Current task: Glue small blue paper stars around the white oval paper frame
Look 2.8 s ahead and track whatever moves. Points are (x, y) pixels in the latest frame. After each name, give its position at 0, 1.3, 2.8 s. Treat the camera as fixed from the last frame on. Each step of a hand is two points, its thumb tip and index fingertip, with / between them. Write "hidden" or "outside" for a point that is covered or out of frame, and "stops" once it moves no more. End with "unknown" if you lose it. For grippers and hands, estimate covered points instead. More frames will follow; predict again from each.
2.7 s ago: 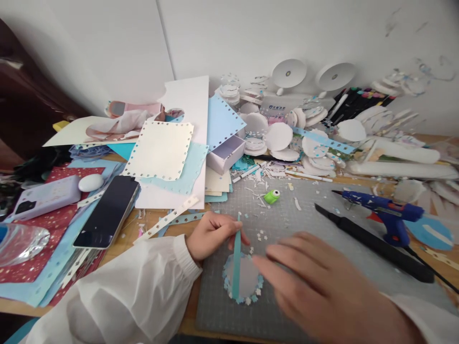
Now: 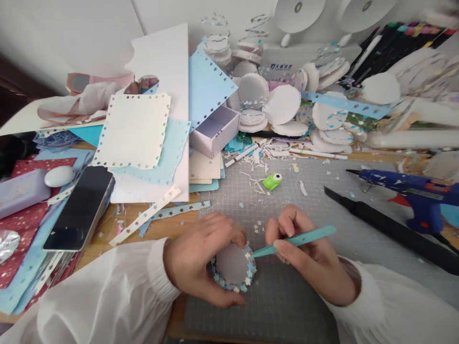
teal tweezers: (296, 241) (321, 215) (290, 224)
left hand: (246, 309)/(247, 252) (244, 317)/(251, 256) (242, 228)/(240, 220)
right hand: (276, 237)/(292, 241) (305, 211)/(315, 214) (273, 224)/(279, 226)

